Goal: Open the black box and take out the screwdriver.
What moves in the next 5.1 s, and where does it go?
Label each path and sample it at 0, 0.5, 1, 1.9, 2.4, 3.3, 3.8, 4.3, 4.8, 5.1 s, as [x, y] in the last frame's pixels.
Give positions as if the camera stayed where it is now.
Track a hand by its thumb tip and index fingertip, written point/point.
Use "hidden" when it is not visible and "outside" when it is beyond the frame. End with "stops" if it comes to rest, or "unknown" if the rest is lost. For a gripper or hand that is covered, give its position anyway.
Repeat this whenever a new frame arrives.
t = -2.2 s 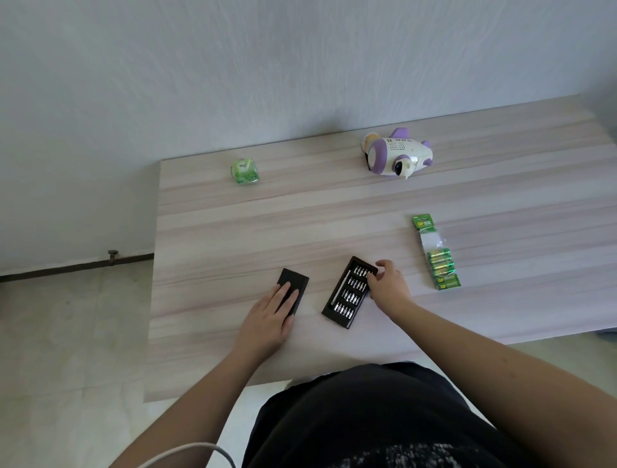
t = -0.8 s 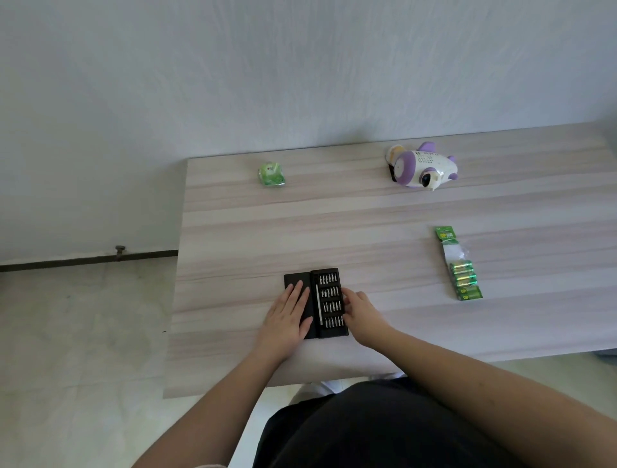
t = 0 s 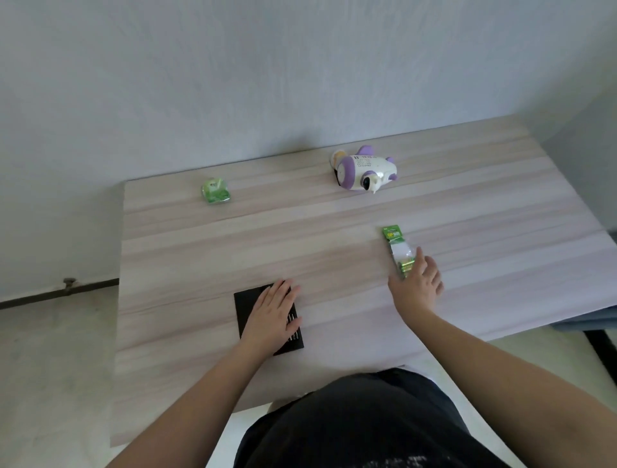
green battery pack: [402, 253] [412, 263] stops
white and purple toy airplane: [366, 172] [366, 172] [366, 172] [365, 172] [356, 188] [336, 222] [326, 228] [320, 221] [311, 216] [309, 215]
left hand: [298, 317]/[295, 290] [349, 296]/[342, 269] [361, 256]/[355, 232] [351, 168]/[345, 165] [333, 171]/[338, 179] [325, 205]/[321, 202] [313, 214]/[320, 191] [312, 203]/[319, 183] [296, 218]/[292, 193] [273, 267]/[275, 256]
right hand: [394, 276]/[421, 251] [412, 288]/[437, 270] [421, 231]/[436, 217] [390, 180]/[385, 168] [386, 183]/[381, 177] [348, 234]/[354, 215] [333, 242]/[345, 238] [313, 242]/[335, 231] [317, 244]/[334, 234] [317, 246]/[333, 233]

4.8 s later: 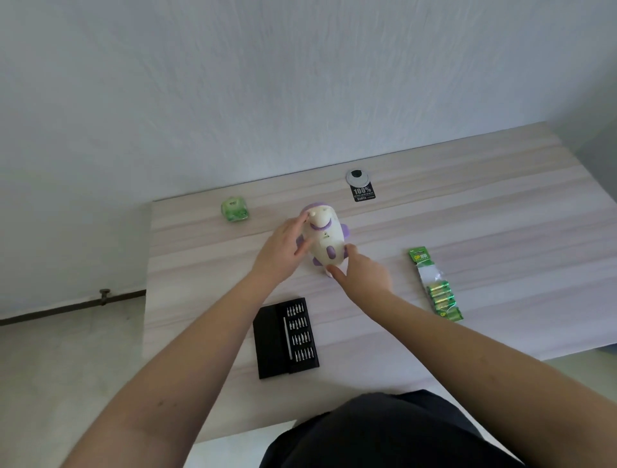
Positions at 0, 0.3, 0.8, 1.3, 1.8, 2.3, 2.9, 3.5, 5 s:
left hand: [310, 238]/[306, 213] [288, 286]/[290, 275] [287, 345]/[279, 313] [294, 357]/[282, 314] [294, 356]/[283, 316] [296, 360]/[282, 318] [296, 357]/[282, 321] [295, 356]/[285, 328] [289, 341]/[279, 318]
right hand: [331, 263]/[349, 252] [331, 265]/[348, 252] [311, 318]/[307, 315] [304, 329]/[297, 315] [304, 331]/[297, 318] [303, 331]/[297, 318] [304, 329]/[298, 323] [296, 327]/[299, 320] [303, 326]/[305, 327]

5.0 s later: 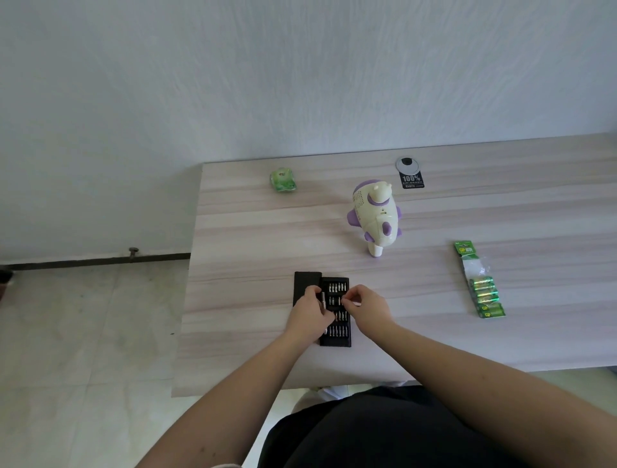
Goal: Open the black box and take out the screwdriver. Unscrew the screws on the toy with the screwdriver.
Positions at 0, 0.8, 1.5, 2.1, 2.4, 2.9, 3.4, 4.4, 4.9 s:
silver screwdriver: [324, 307] [327, 313] [370, 210] [456, 109] outside outside outside [433, 138] [455, 173]
left hand: [329, 311]/[319, 289] [329, 308]/[333, 307] [377, 216]/[378, 207] [465, 127]/[461, 130] outside/[563, 8] outside outside [429, 140]/[425, 137] [424, 161]/[419, 150]
right hand: [344, 298]/[346, 299] [346, 299]/[347, 299] [393, 188]/[386, 182] [493, 74]/[480, 65] outside unknown

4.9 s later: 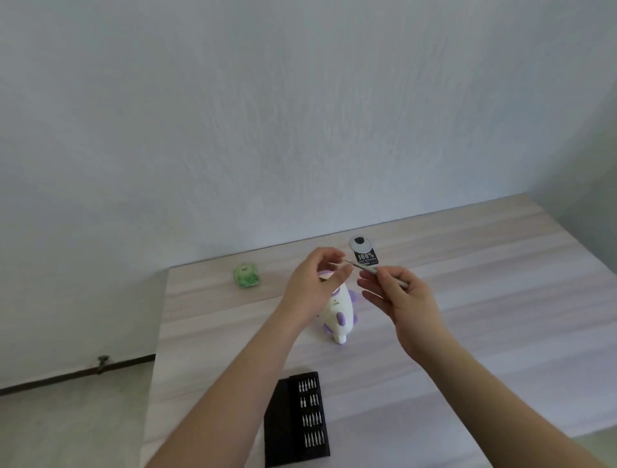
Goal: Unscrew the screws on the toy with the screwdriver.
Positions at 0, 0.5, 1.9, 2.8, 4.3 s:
silver screwdriver: [377, 274] [377, 304] [372, 299] [347, 291] [348, 294]
left hand: [350, 265]/[345, 255] [351, 310]/[339, 275] [358, 314]/[340, 287] stops
right hand: [380, 271]/[370, 272] [374, 302]/[367, 304] [364, 302]/[369, 301] [355, 288]/[350, 287] [359, 291]/[356, 292]

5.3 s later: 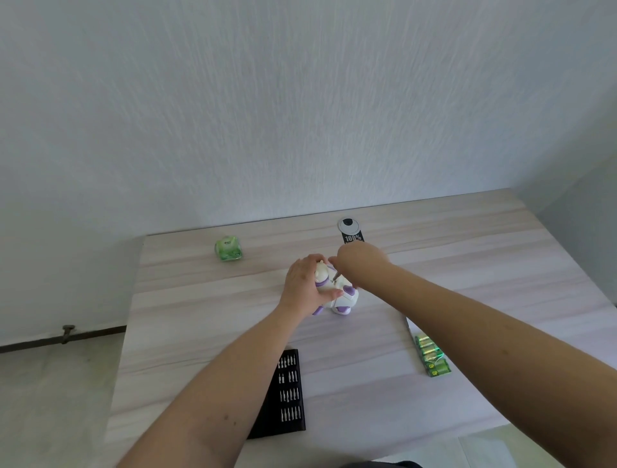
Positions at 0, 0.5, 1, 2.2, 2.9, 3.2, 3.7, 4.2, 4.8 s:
silver screwdriver: [338, 274] [338, 275] [338, 272] [337, 273] [338, 271] [339, 271] [351, 270] [363, 276] [338, 294]
left hand: [339, 292]/[326, 266] [339, 292]/[325, 264] [341, 292]/[326, 266] [340, 292]/[326, 267] [341, 292]/[327, 267] [340, 293]/[326, 265] [342, 293]/[325, 267] [329, 287]/[320, 252] [302, 286]/[319, 289]
right hand: [352, 267]/[345, 269] [342, 262]/[348, 270] [347, 267]/[339, 262] [342, 264]/[341, 266] [347, 269]/[340, 269] [346, 266]/[341, 265] [353, 266]/[349, 267] [361, 271]/[360, 274] [338, 291]/[336, 293]

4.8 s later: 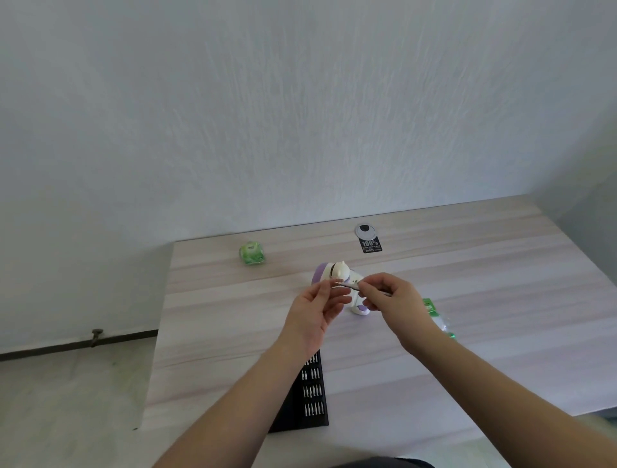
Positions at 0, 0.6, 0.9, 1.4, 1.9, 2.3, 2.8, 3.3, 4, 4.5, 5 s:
silver screwdriver: [361, 289] [356, 316] [367, 360] [355, 376] stops
white and purple toy airplane: [341, 284] [341, 284] [341, 284] [341, 284] [341, 284] [341, 284] [341, 284] [348, 286] [351, 287] stops
left hand: [326, 282]/[342, 285] [338, 303]/[342, 304] [333, 337]/[335, 338] [332, 358]/[329, 362] [341, 362]/[336, 360] [339, 364]/[335, 363] [329, 348]/[330, 347] [356, 303]/[332, 256] [350, 304]/[338, 264] stops
right hand: [361, 285]/[359, 287] [356, 318]/[358, 317] [360, 356]/[360, 356] [355, 368]/[356, 366] [352, 368]/[359, 368] [360, 373]/[363, 371] [378, 344]/[376, 350] [364, 275]/[371, 266] [355, 278]/[363, 274] [356, 278]/[364, 277] [353, 278]/[363, 283]

